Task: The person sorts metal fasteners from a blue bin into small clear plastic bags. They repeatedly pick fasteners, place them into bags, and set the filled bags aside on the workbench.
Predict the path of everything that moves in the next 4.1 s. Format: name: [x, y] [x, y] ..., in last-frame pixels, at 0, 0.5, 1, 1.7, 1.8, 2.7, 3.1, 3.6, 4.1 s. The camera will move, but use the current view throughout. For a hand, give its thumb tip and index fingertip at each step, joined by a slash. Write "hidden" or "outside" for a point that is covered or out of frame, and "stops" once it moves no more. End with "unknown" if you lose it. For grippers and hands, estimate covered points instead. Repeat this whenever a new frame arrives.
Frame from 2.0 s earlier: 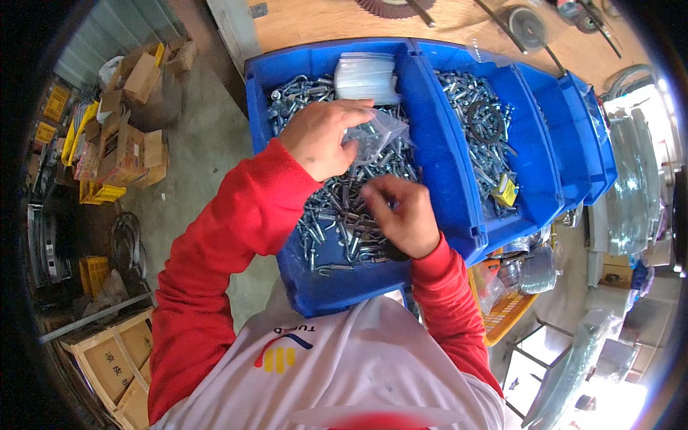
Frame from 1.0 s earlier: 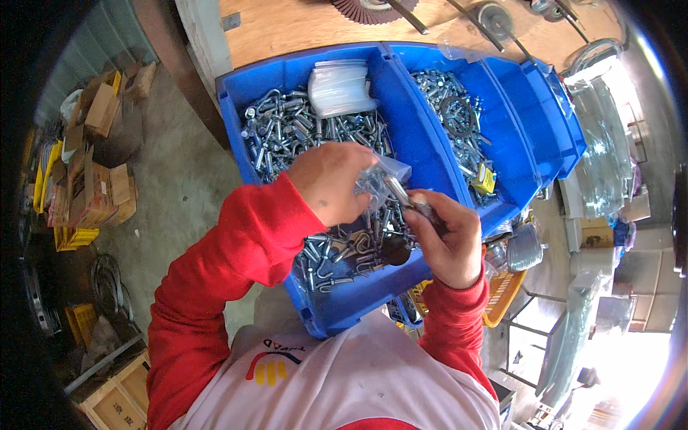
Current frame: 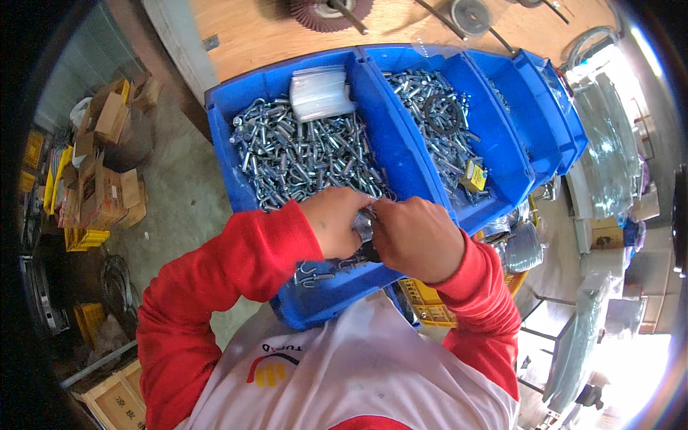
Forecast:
small clear zip bag: [363, 225] [373, 224] [377, 219] [366, 218] [365, 217] [366, 210] [365, 207] [369, 206] [371, 211]
bunch of straight metal bolts: hidden hidden hidden hidden hidden [390, 201] [375, 207] hidden hidden
left hand: [359, 233]/[372, 208] [359, 236]/[378, 217] [355, 221]/[372, 200] [345, 215]/[363, 205] [346, 212]/[365, 201] [369, 221]/[384, 195] [356, 214]/[376, 185] [352, 203]/[373, 188] [360, 208]/[372, 204]
right hand: [382, 232]/[386, 225] [394, 248]/[374, 204] [397, 247]/[393, 225] [445, 176]/[446, 171] [442, 173]/[444, 170] [385, 211]/[385, 195] [374, 224]/[375, 197] [401, 210]/[402, 195] [509, 155]/[512, 150]

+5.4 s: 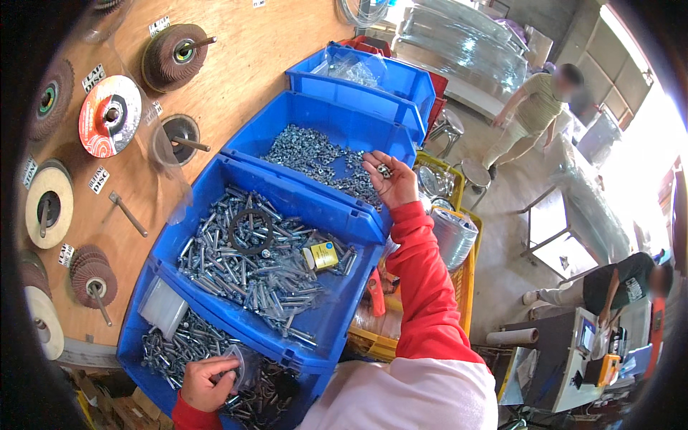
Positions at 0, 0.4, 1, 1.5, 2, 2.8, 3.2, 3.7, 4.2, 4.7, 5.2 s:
small clear zip bag: [244, 368] [245, 367] [244, 369] [243, 367] [256, 364] [252, 356] [249, 355] [240, 373] [199, 416] [227, 419] [236, 426]
handful of small metal nuts: [384, 171] [384, 172] [385, 174] [385, 175] [256, 350] hidden hidden hidden hidden hidden hidden
left hand: [230, 374]/[237, 364] [231, 375]/[237, 365] [230, 375]/[235, 365] [236, 377]/[239, 364] [262, 373]/[251, 352] [259, 371]/[247, 349] [255, 371]/[243, 347] [233, 389]/[229, 385] [186, 426]/[163, 407] [217, 411]/[211, 409] [218, 421]/[216, 422]
right hand: [392, 157]/[376, 154] [350, 200]/[354, 200] [359, 195]/[362, 194] [383, 159]/[377, 166] [243, 356]/[243, 351] [222, 358]/[212, 350] [240, 354]/[225, 354] [257, 357]/[254, 351] [211, 382]/[215, 372] [222, 402]/[212, 398] [228, 410]/[228, 407]

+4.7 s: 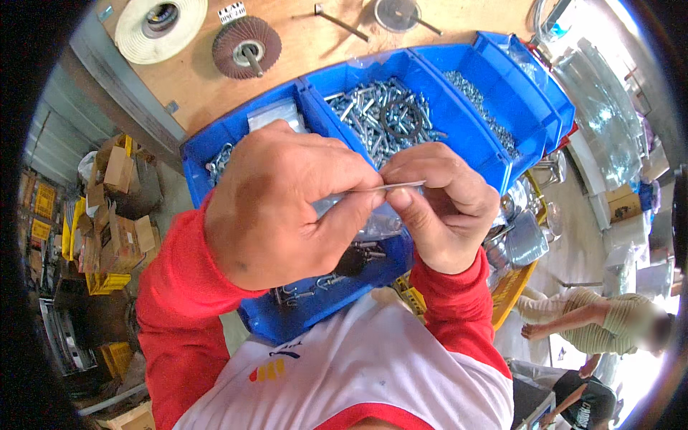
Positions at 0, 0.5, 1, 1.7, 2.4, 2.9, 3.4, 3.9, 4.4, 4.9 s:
small clear zip bag: [371, 217] [370, 232] [376, 232] [367, 227] [373, 228] [369, 237] [378, 259] [548, 58] hidden hidden
left hand: [366, 201]/[363, 194] [351, 217]/[347, 216] [346, 221]/[346, 217] [334, 223]/[329, 218] [343, 223]/[334, 213] [336, 228]/[326, 229] [324, 262]/[311, 259] [314, 163]/[313, 169] [283, 136]/[278, 132] [284, 113]/[278, 126]
right hand: [382, 194]/[391, 176] [376, 210]/[385, 203] [386, 215]/[395, 205] [394, 218]/[406, 212] [396, 222]/[403, 216] [398, 228]/[406, 224] [434, 275]/[437, 272] [574, 58]/[576, 62] [393, 191]/[398, 186] [397, 184]/[401, 173]

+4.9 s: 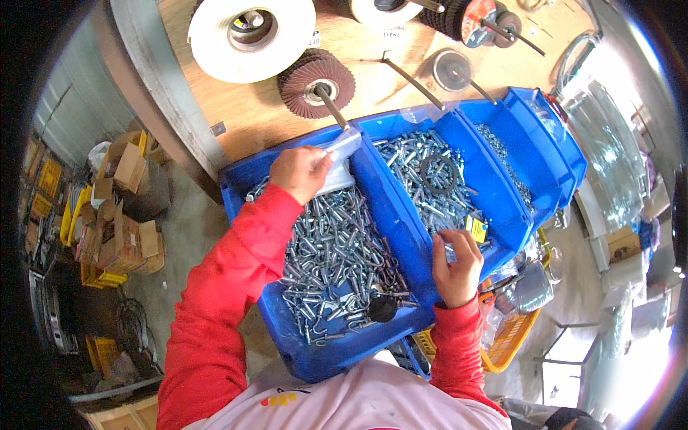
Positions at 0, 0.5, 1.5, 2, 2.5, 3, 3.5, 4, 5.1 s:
small clear zip bag: [340, 150] [351, 301] [331, 291] [344, 306] [352, 291] [361, 289] [344, 218] [342, 227] [328, 222]
left hand: [336, 157]/[324, 167] [374, 264]/[352, 282] [351, 314]/[344, 316] [356, 318]/[349, 324] [352, 310]/[341, 313] [331, 306]/[343, 302] [316, 227]/[333, 204] [325, 237]/[335, 218] [322, 238]/[329, 216]
right hand: [439, 242]/[444, 232] [382, 280]/[386, 252] [345, 335]/[360, 323] [350, 332]/[351, 331] [372, 318]/[375, 322] [372, 307]/[376, 311] [347, 296]/[341, 292] [328, 311]/[328, 304] [331, 252]/[328, 241]

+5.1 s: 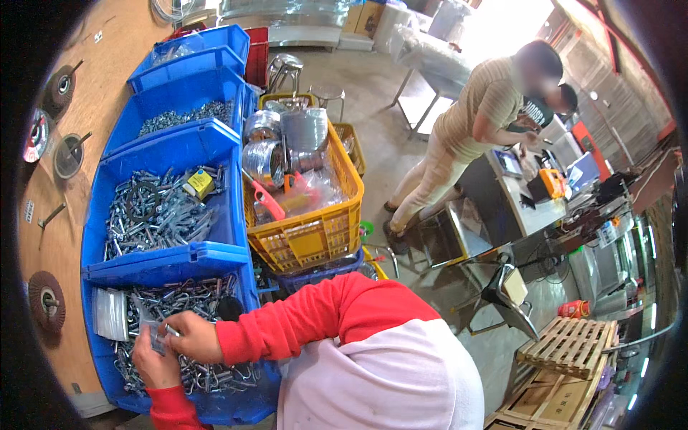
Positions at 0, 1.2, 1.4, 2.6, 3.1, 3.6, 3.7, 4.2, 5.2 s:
small clear zip bag: [151, 328] [216, 309] [204, 310] [182, 302] [182, 294] [182, 312] [185, 313] [200, 315] [178, 303]
bunch of metal hook bolts: [171, 330] [208, 317] [186, 314] hidden hidden hidden hidden hidden hidden
bunch of straight metal bolts: hidden hidden hidden hidden [174, 193] [173, 295] [167, 309] hidden hidden
left hand: [162, 338]/[146, 325] [239, 327]/[220, 306] [218, 327]/[195, 303] [194, 301]/[186, 299] [195, 294]/[175, 286] [193, 302]/[178, 286] [192, 310]/[174, 289] [186, 330]/[171, 300] [173, 334]/[158, 297]
right hand: [166, 339]/[162, 336] [189, 307]/[197, 323] [177, 311]/[189, 322] [221, 246]/[219, 240] [176, 200]/[171, 191] [178, 301]/[160, 298] [179, 308]/[159, 302] [212, 98]/[212, 100] [217, 129]/[218, 125]

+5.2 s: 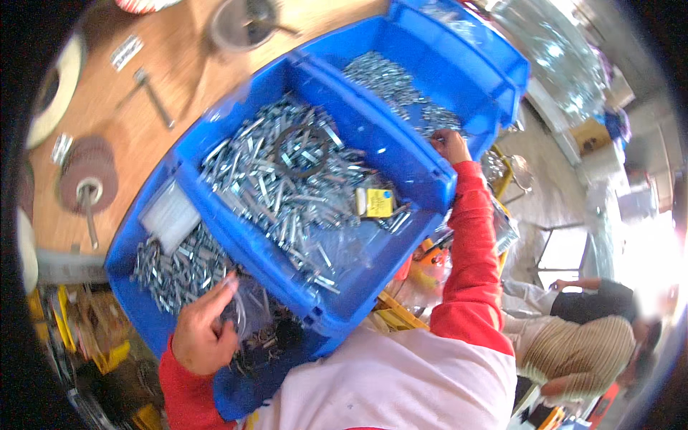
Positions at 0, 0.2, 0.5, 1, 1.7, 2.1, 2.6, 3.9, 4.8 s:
small clear zip bag: [251, 307] [245, 308] [235, 308] [240, 306] [246, 307] [246, 308] [248, 310] [267, 299] [266, 305]
handful of small metal nuts: hidden [457, 133] [460, 139] [453, 135] [444, 135] [439, 136] hidden [260, 308] hidden
left hand: [222, 325]/[234, 282] [220, 323]/[229, 281] [219, 318]/[226, 281] [215, 317]/[227, 279] [224, 321]/[233, 283] [224, 322]/[234, 284] [225, 323]/[236, 286] [257, 314]/[261, 293] [247, 317]/[268, 287]
right hand: [431, 138]/[434, 132] [463, 124]/[454, 121] [483, 128]/[453, 119] [459, 128]/[446, 118] [407, 154]/[405, 150] [438, 128]/[430, 133] [406, 155]/[399, 148] [260, 314]/[234, 296] [281, 292]/[251, 275]

